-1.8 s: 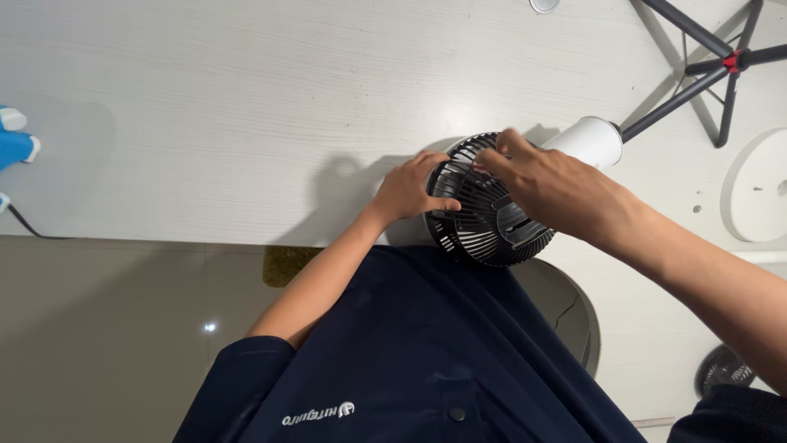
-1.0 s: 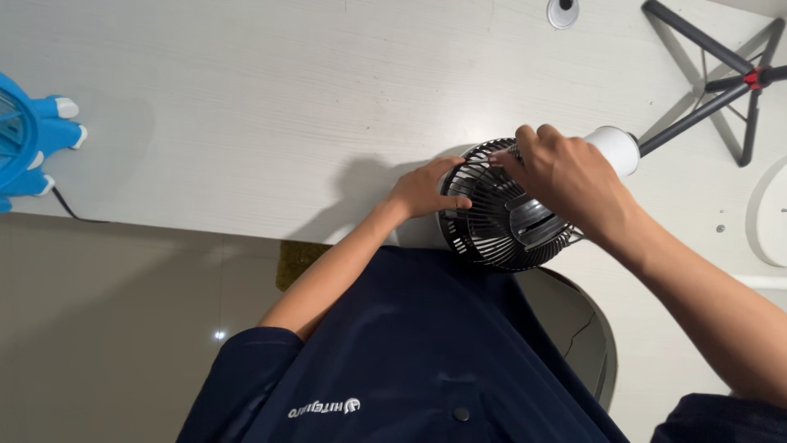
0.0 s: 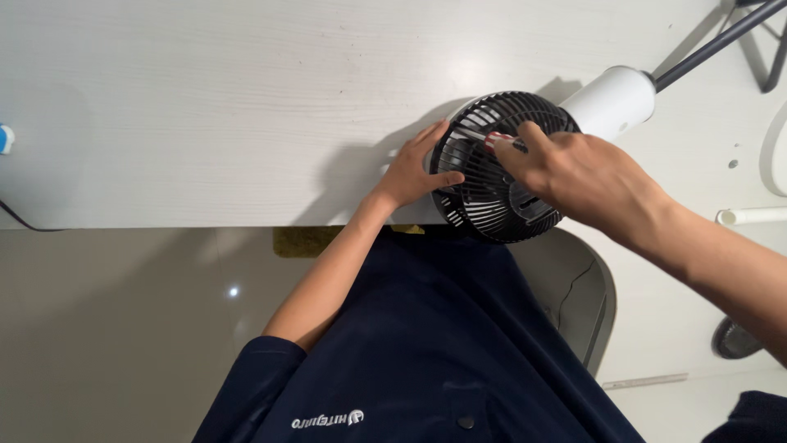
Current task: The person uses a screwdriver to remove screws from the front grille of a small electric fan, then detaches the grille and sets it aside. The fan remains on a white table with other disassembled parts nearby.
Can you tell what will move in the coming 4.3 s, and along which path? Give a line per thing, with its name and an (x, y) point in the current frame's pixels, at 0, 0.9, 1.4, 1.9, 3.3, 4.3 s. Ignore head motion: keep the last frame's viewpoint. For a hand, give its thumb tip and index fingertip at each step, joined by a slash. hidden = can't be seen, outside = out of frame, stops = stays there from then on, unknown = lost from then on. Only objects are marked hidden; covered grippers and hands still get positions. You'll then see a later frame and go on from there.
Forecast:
black and white fan head: (519, 160) (523, 168) (520, 175) (496, 136) (520, 118) (520, 118)
stars-and-stripes screwdriver: (498, 141) (586, 152) (619, 214) (558, 197) (676, 297) (613, 275)
left hand: (464, 184)/(446, 123) (460, 195)/(438, 136) (464, 268)/(433, 178) (429, 159)/(415, 120) (717, 196)/(717, 189) (583, 237)/(590, 235)
right hand: (542, 162)/(493, 132) (613, 182)/(642, 160) (613, 249)/(622, 236) (556, 228)/(560, 215) (667, 311)/(669, 295) (623, 298)/(609, 275)

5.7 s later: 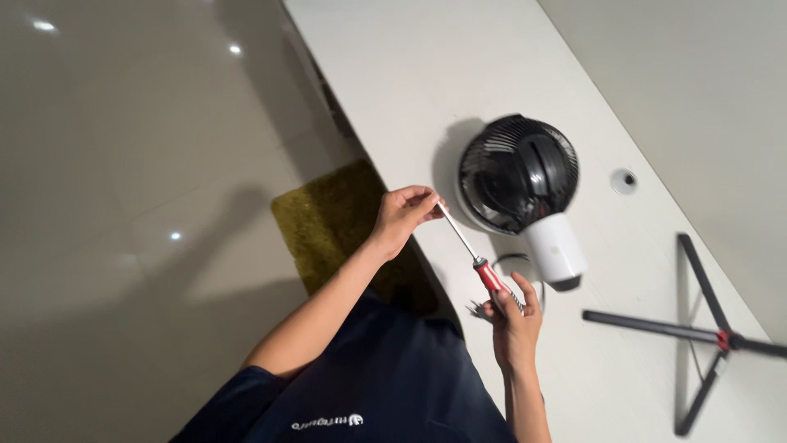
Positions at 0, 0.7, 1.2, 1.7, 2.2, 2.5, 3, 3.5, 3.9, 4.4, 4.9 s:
black and white fan head: (524, 187) (524, 187) (524, 187) (524, 187) (482, 149) (456, 139) (450, 119) (440, 128) (446, 129) stops
stars-and-stripes screwdriver: (483, 268) (526, 249) (521, 231) (537, 245) (554, 234) (557, 229) (556, 225) (564, 176) (561, 156) (561, 136) (574, 86)
small metal screw: (438, 202) (526, 186) (530, 195) (533, 201) (546, 187) (527, 169) (506, 153) (516, 116) (524, 106) hidden hidden
left hand: (434, 197)/(439, 199) (526, 194)/(527, 188) (511, 171)/(525, 151) (486, 52)/(493, 46) (430, 89)/(448, 71) (401, 86)/(423, 64) (417, 42)/(424, 33) (477, 96)/(476, 86) stops
right hand: (502, 291)/(510, 274) (550, 262)/(533, 255) (542, 242)/(529, 235) (554, 264)/(544, 256) (573, 253)/(562, 246) (581, 241)/(582, 257) (581, 235)/(613, 279) (567, 192)/(630, 212) (549, 169)/(624, 184) (540, 145)/(617, 143) (556, 108)/(616, 82)

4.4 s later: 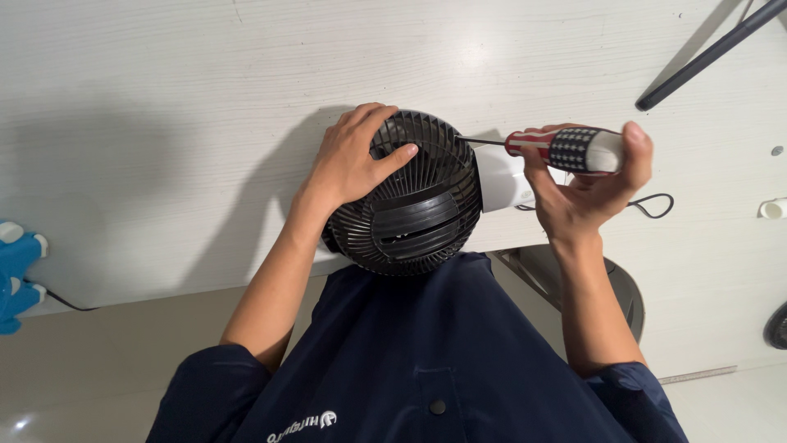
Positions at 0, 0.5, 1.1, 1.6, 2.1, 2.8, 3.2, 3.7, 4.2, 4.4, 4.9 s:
black and white fan head: (418, 191) (418, 192) (418, 178) (420, 146) stops
stars-and-stripes screwdriver: (541, 145) (504, 131) (495, 123) (479, 99) (475, 98) (486, 79) (470, 87) (480, 62) (481, 57) (479, 51) (477, 39)
left hand: (417, 151)/(393, 112) (414, 149)/(393, 109) (462, 138)/(465, 85) (489, 115)/(489, 98) (485, 111)/(491, 76) (468, 83)/(478, 77) (481, 103)/(479, 89) (490, 88)/(484, 74) (493, 69)/(479, 54) (496, 64)/(469, 42) (483, 60)/(473, 56)
right hand: (525, 146)/(629, 132) (508, 152)/(554, 101) (494, 116)/(544, 117) (486, 86)/(532, 92) (476, 82)/(517, 79) (478, 99)/(527, 59) (459, 69)/(506, 66) (465, 67)/(509, 64) (483, 73)/(473, 29) (485, 63)/(474, 19) (472, 68)/(494, 13)

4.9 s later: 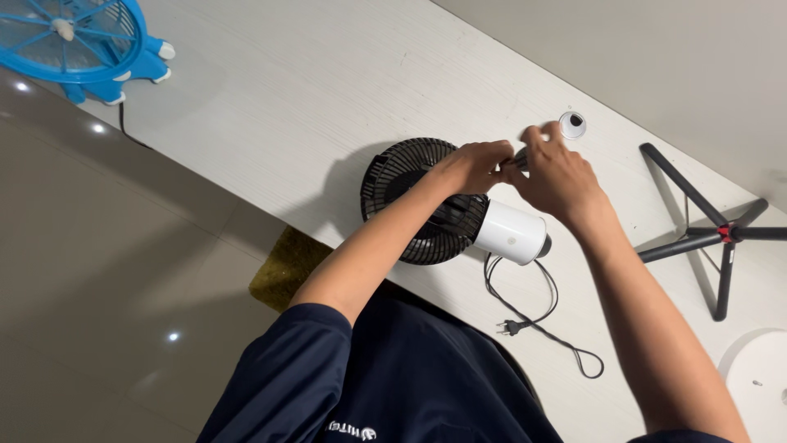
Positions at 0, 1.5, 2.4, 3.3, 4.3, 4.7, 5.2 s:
black and white fan head: (443, 209) (443, 209) (443, 209) (443, 209) (450, 218) stops
stars-and-stripes screwdriver: (514, 161) (510, 175) (508, 170) (500, 170) (530, 195) stops
left hand: (510, 178)/(503, 174) (506, 191)/(509, 157) (496, 174)/(507, 162) (507, 182)/(499, 177) (491, 212)/(491, 185) (488, 212)/(485, 186) (475, 191)/(470, 150)
right hand: (508, 171)/(533, 149) (519, 168)/(535, 156) (519, 177)/(541, 160) (520, 178)/(518, 156) (537, 205)/(551, 193) (529, 198)/(523, 183) (535, 197)/(546, 210)

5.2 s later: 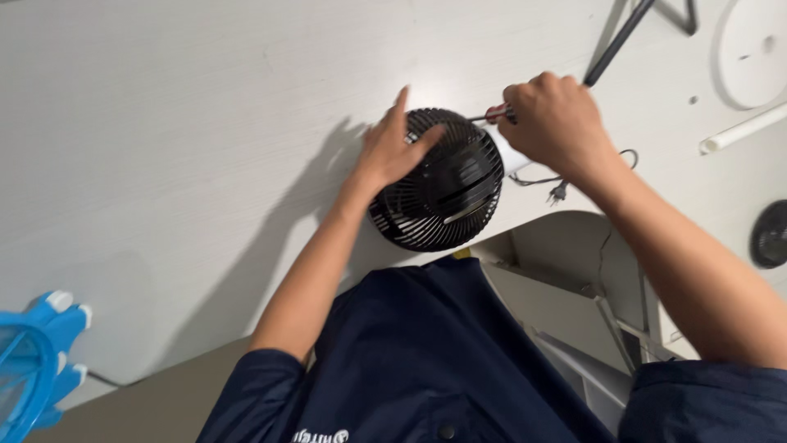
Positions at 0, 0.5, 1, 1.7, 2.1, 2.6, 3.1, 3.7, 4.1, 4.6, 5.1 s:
black and white fan head: (445, 176) (457, 168) (459, 170) (467, 171) (463, 166) (464, 155) (470, 152) (469, 162) (466, 165) (480, 174) (485, 180)
stars-and-stripes screwdriver: (497, 114) (506, 106) (507, 111) (508, 93) (460, 98) (462, 80) (437, 94) (441, 104) (454, 109) (458, 139) (464, 170)
left hand: (448, 142)/(408, 96) (434, 184)/(382, 125) (429, 181)/(383, 125) (434, 186)/(389, 134) (436, 185)/(392, 136) (437, 186)/(391, 139) (442, 194)/(393, 138) (444, 194)/(397, 142) (447, 189)/(403, 140) (417, 141)/(411, 162) (429, 161)/(421, 162)
right hand: (509, 113)/(527, 118) (504, 110)/(510, 101) (513, 117)/(516, 108) (527, 107)/(519, 85) (479, 107)/(465, 86) (478, 93)/(473, 75) (463, 108)/(443, 88) (486, 109)/(446, 91) (470, 118)/(470, 98) (488, 160)/(468, 135) (498, 190)/(475, 169)

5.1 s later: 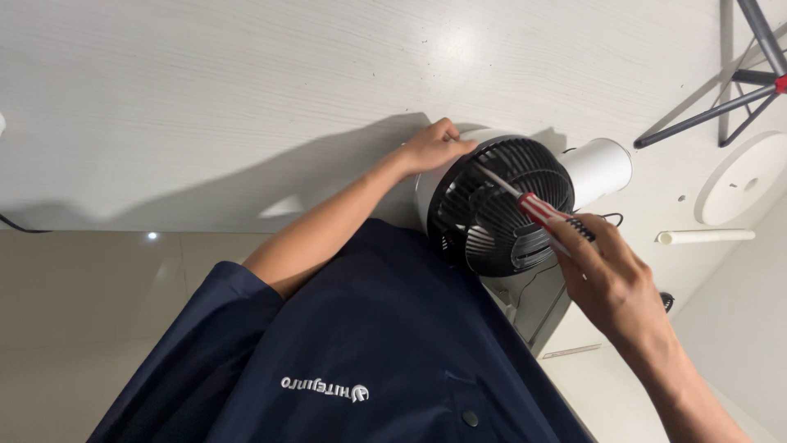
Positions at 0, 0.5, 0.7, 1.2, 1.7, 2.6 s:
black and white fan head: (509, 199) (515, 200) (512, 199) (513, 196) (510, 193) (512, 180)
stars-and-stripes screwdriver: (536, 209) (543, 223) (540, 218) (533, 204) (531, 200) (515, 182)
left hand: (475, 152)/(459, 142) (470, 166)/(446, 140) (467, 161)/(446, 139) (465, 156)/(446, 139) (457, 151)/(451, 144) (440, 207)/(445, 129)
right hand: (553, 247)/(551, 219) (565, 264)/(566, 234) (554, 245)/(568, 219) (549, 235)/(559, 207) (545, 237)/(555, 208) (523, 211)/(546, 190)

